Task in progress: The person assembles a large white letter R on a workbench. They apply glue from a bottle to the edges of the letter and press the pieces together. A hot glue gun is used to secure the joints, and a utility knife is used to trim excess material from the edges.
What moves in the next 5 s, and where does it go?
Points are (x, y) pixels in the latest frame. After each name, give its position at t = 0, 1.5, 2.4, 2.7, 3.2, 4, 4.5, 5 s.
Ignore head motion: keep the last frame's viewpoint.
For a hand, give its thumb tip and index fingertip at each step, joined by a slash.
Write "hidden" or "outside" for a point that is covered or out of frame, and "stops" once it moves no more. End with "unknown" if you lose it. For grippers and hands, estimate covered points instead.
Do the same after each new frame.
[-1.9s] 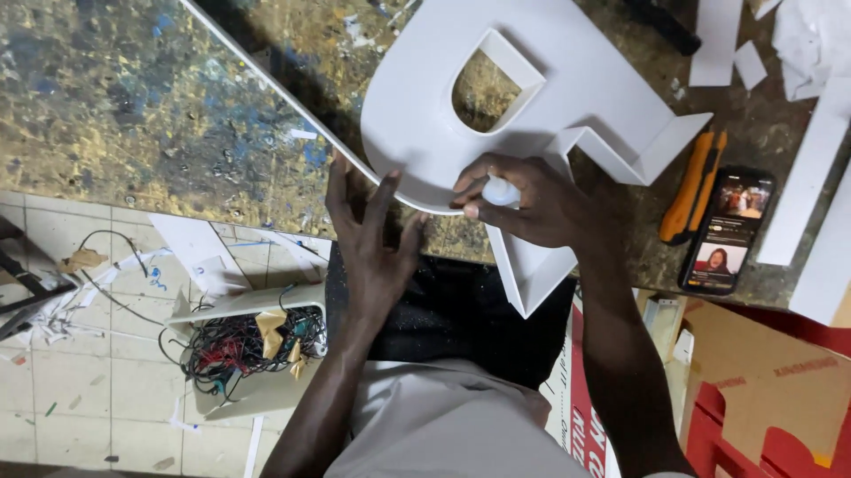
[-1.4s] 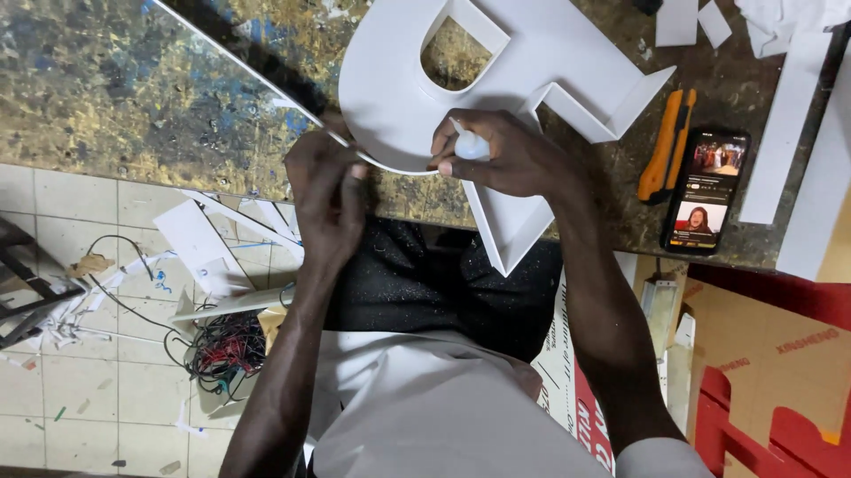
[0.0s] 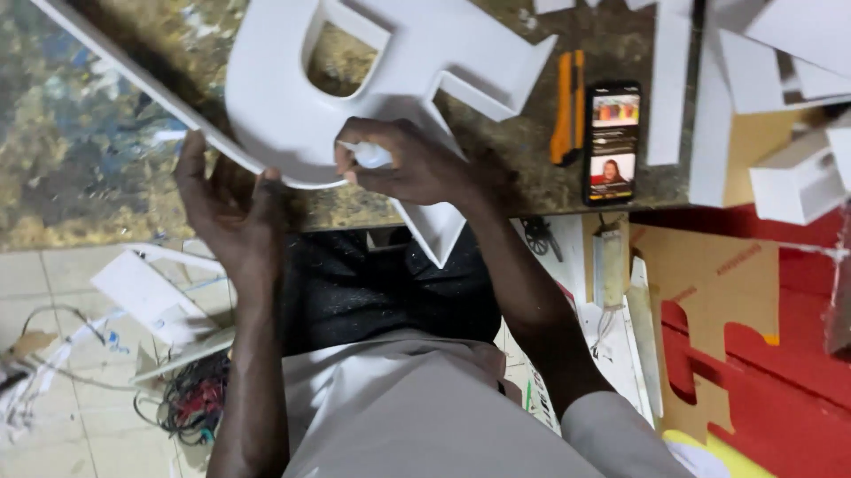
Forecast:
long white plastic strip: (193, 122) (222, 124) (224, 119) (205, 118) (206, 135) (218, 142) (216, 145) (201, 132)
left hand: (270, 173)/(201, 133) (282, 169)/(223, 141) (269, 163)/(237, 107) (257, 160)/(214, 106) (254, 165)/(199, 129) (255, 159)/(194, 118) (259, 164)/(199, 121) (259, 164)/(173, 107)
right hand: (347, 173)/(345, 172) (350, 182)/(353, 167) (348, 181)/(349, 163) (339, 174)/(340, 154) (332, 176)/(334, 164) (327, 176)/(340, 168) (326, 179)/(338, 171) (334, 179)/(339, 167)

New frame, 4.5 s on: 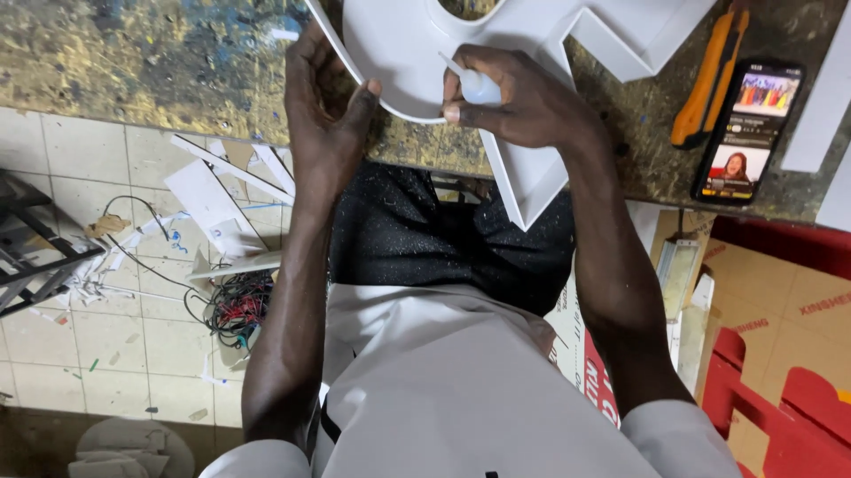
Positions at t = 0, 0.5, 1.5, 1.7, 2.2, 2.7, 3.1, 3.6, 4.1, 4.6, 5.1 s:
long white plastic strip: (339, 50) (327, 34) outside outside outside (317, 4) (318, 7) (319, 9) (320, 9) (319, 9) (317, 1)
small translucent glue bottle: (476, 86) (478, 86) (456, 24) (445, 39) (444, 37) (439, 32) (448, 35) (455, 26) (462, 8) (444, 36) (461, 30)
left hand: (376, 81)/(327, 22) (377, 80)/(308, 0) (370, 63)/(319, 1) (370, 67)/(322, 7) (370, 71)/(321, 9) (370, 78)/(321, 19) (371, 82)/(320, 19) (371, 83)/(320, 22) (371, 82)/(320, 21) (371, 82)/(320, 23) (371, 74)/(323, 13)
right hand: (439, 111)/(450, 106) (444, 114)/(450, 103) (447, 51)/(455, 15) (433, 71)/(440, 43) (430, 78)/(436, 43) (427, 74)/(438, 34) (431, 76)/(438, 37) (438, 61)/(440, 29) (445, 35)/(450, 14) (425, 84)/(441, 43) (452, 69)/(480, 28)

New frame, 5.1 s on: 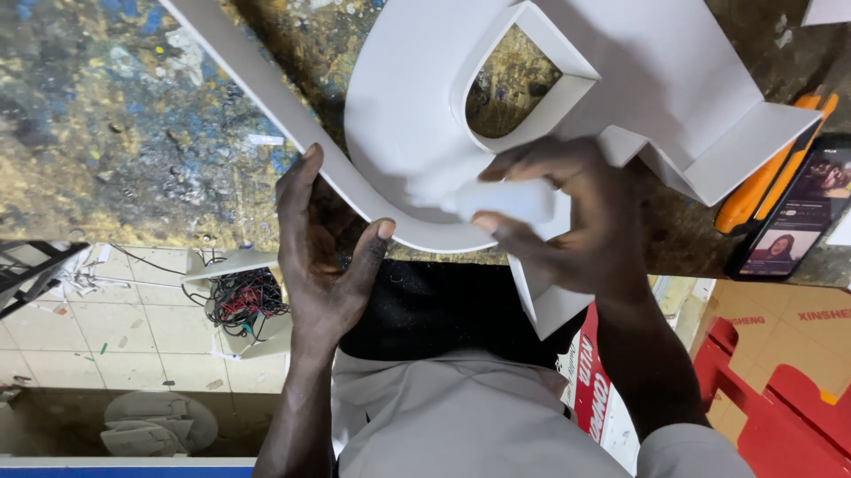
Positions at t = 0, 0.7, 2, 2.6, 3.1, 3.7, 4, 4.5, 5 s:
large white letter R: (577, 126) (577, 126) (577, 126) (577, 126) (572, 125) (565, 117) (572, 135) (573, 110) (565, 112)
long white plastic strip: (308, 138) (321, 188) (310, 186) (313, 188) (302, 214) (309, 186) (303, 198) (314, 154) (320, 177)
small translucent glue bottle: (500, 203) (578, 92) (611, 77) outside stops
left hand: (382, 221)/(317, 150) (389, 248)/(320, 171) (389, 248)/(323, 169) (401, 232)/(347, 182) (403, 260)/(354, 207) (401, 224)/(350, 200) (400, 248)/(308, 181) (355, 172)/(284, 110) (372, 223)/(306, 161)
right hand: (483, 221)/(519, 174) (568, 194)/(593, 119) (643, 172)/(756, 103) (624, 166)/(680, 96) (637, 181)/(638, 183) (465, 234)/(443, 224) (427, 239)/(397, 226) (436, 223)/(405, 214) (444, 246)/(433, 233)

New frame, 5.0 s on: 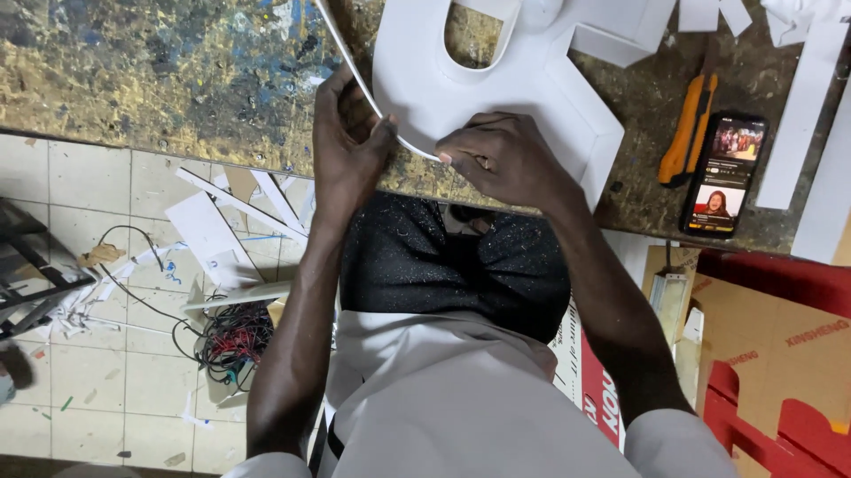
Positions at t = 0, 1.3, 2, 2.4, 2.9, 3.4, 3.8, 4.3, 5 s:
large white letter R: (529, 64) (532, 71) (532, 69) (531, 72) (532, 73) (536, 73) (535, 73) (530, 72) (536, 83)
small translucent glue bottle: (537, 12) (537, 12) (537, 12) (537, 12) (537, 12) (537, 12) (537, 12) (539, 6) (468, 130)
right hand: (445, 160)/(437, 153) (471, 174)/(436, 163) (464, 154)/(454, 154) (447, 173)/(435, 168) (459, 177)/(429, 165) (462, 176)/(432, 165) (486, 132)/(470, 117) (527, 29)/outside (457, 134)/(461, 102)

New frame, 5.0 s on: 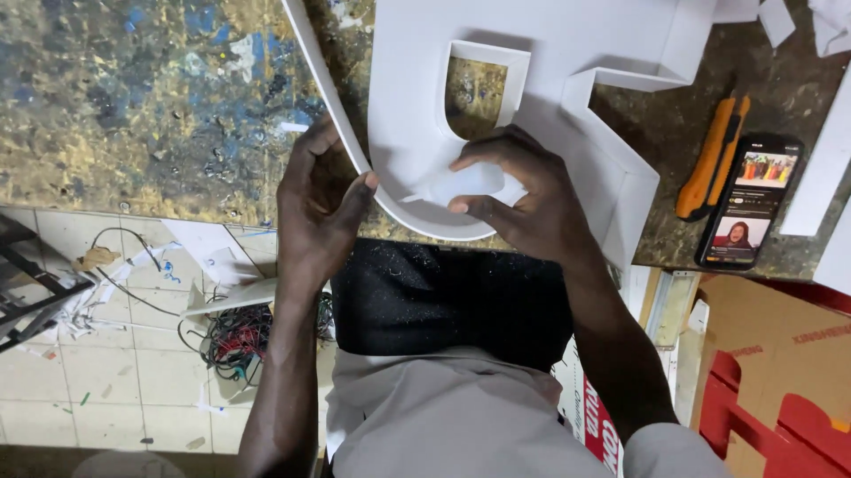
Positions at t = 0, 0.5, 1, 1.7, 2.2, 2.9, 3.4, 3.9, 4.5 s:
small translucent glue bottle: (463, 183) (453, 188) (457, 185) (485, 182) (468, 186) (552, 140) (559, 142) (543, 118) (543, 118)
left hand: (369, 176)/(344, 126) (369, 175)/(341, 126) (367, 177)/(339, 129) (366, 170)/(334, 122) (365, 171)/(334, 123) (374, 175)/(351, 126) (377, 174)/(353, 130) (380, 180)/(357, 140) (400, 205)/(371, 159)
right hand: (450, 203)/(454, 166) (444, 201)/(444, 178) (442, 198)/(447, 172) (460, 199)/(461, 170) (444, 208)/(452, 173) (547, 154)/(574, 108) (547, 161)/(566, 130) (598, 188)/(635, 142) (653, 112)/(639, 94)

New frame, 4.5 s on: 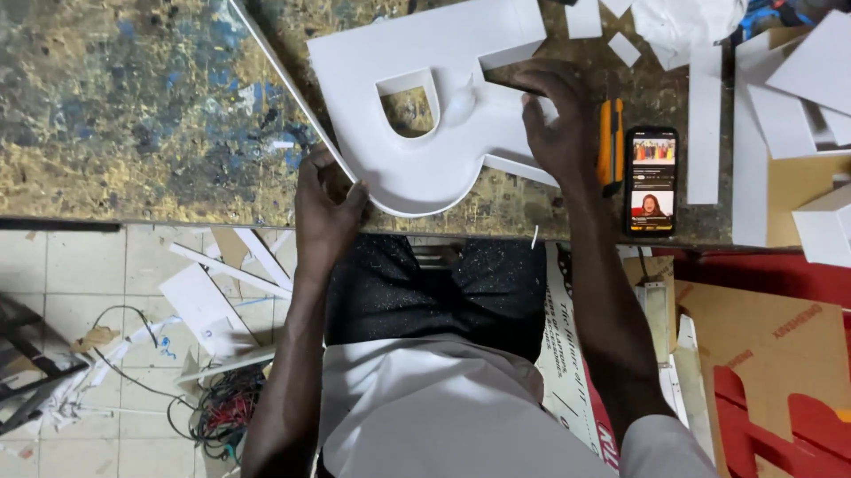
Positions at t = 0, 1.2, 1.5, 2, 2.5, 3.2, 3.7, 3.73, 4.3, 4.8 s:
long white plastic strip: (323, 135) (318, 156) (316, 146) (329, 142) stops
left hand: (363, 185)/(339, 151) (345, 168)/(303, 134) (342, 167)/(311, 131) (349, 159)/(322, 120) stops
right hand: (531, 92)/(516, 79) (441, 224)/(393, 212) (439, 224)/(389, 212) (438, 224)/(390, 212) (438, 224)/(384, 207) (420, 222)/(382, 208) (406, 223)/(379, 202) (408, 223)/(378, 201) (410, 223)/(376, 204) (411, 219)/(377, 197)

